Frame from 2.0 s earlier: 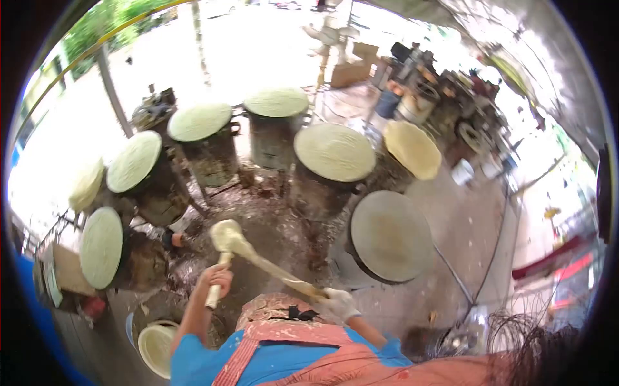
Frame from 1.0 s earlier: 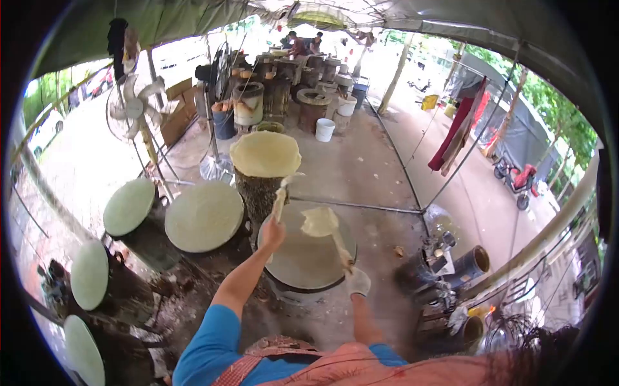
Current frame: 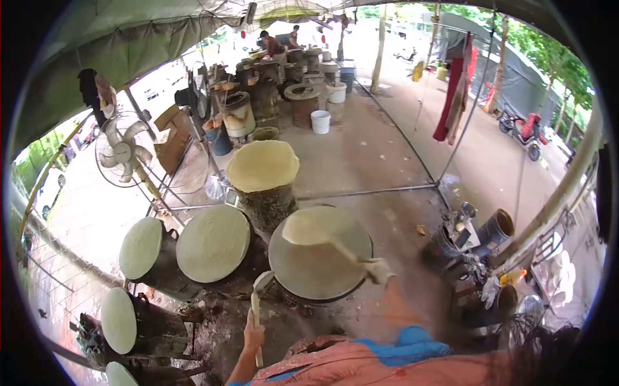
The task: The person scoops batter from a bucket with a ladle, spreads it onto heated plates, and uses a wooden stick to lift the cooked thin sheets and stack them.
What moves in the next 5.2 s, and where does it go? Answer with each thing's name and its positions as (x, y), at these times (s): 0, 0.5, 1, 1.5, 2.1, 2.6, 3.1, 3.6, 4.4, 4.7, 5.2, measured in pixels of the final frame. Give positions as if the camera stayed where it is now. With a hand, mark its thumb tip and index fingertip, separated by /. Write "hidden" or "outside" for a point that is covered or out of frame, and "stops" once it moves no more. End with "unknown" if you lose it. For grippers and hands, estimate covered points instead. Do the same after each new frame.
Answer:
metal ladle with wooden handle: (255, 305) (258, 340) (259, 358) (262, 371) (241, 372) (237, 378) (252, 372) (264, 359) (244, 359) (246, 348) (289, 294)
long flat wooden stick: (341, 250) (326, 246) (328, 263) (331, 269) (382, 285) (347, 298) (332, 306) (363, 277) (337, 279) (348, 258) (366, 268)
left hand: (262, 327)/(251, 308) (275, 353)/(260, 342) (278, 367)/(266, 362) (278, 375)/(269, 374) (251, 381)/(245, 378) outside/(240, 381) (259, 384)/(254, 374) (274, 369)/(269, 368) (247, 370)/(246, 367) (250, 356)/(246, 362) (290, 296)/(300, 303)
right hand: (359, 263)/(358, 265) (346, 253)/(347, 257) (358, 263)/(354, 265) (362, 255)/(359, 258) (403, 319)/(401, 318) (353, 331)/(356, 330) (342, 310)/(344, 309) (378, 308)/(382, 307) (354, 302)/(352, 301) (363, 272)/(366, 269) (381, 301)/(383, 299)

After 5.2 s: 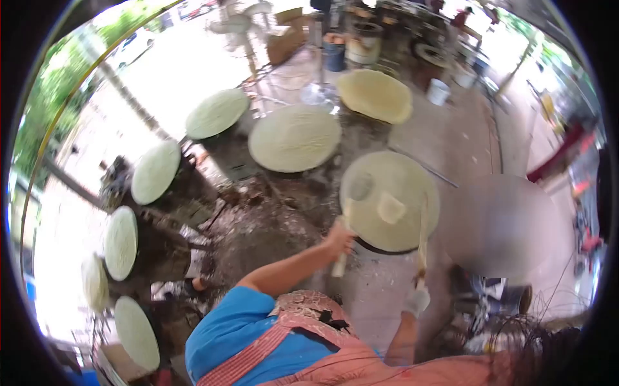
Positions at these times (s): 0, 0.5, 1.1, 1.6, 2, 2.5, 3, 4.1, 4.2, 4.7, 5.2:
metal ladle with wooden handle: (347, 220) (312, 239) (219, 270) (187, 322) (183, 303) (166, 300) (172, 322) (146, 318) (151, 325) outside outside
long flat wooden stick: (424, 241) (359, 226) (244, 194) (156, 269) (133, 269) (74, 251) (51, 267) (83, 248) (73, 260) outside (205, 379)
thin round pancake sheet: (121, 242) (121, 242) (121, 242) (121, 242) (121, 242) (96, 239) (72, 236) (94, 282) stops
left hand: (346, 223)/(352, 234) (313, 244)/(311, 246) (223, 271)/(225, 268) (191, 323)/(192, 323) (188, 308)/(190, 307) (166, 298)/(166, 294) (180, 322)/(180, 320) (138, 316)/(138, 315) (146, 322)/(146, 322) outside outside
right hand: (415, 280)/(417, 279) (364, 278)/(372, 272) (274, 221)/(278, 215) (181, 250)/(179, 243) (134, 238)/(130, 239) (81, 219)/(82, 218) (52, 233)/(52, 231) (92, 255)/(96, 247) (84, 262)/(87, 257) (156, 368)/(155, 366) (192, 365)/(187, 357)

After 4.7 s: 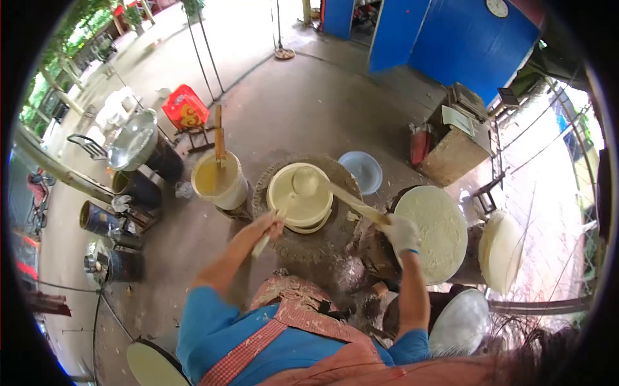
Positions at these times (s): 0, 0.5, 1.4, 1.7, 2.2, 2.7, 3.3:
metal ladle with wooden handle: (284, 207) (277, 200) (289, 160) (383, 249) (465, 342) (476, 324) (438, 294)
long flat wooden stick: (356, 204) (315, 233) (347, 223) (392, 293) outside (455, 360) (461, 343)
left hand: (283, 218)/(287, 220) (281, 201)/(274, 204) (287, 162)/(276, 166) (370, 254)/(354, 254) (455, 348)/(454, 345) (467, 323)/(476, 320) (423, 297)/(437, 291)
right hand: (385, 226)/(389, 224) (325, 258)/(338, 262) (358, 271)/(361, 272) (373, 336)/(373, 332) outside (433, 371)/(433, 371) (452, 347)/(448, 346)

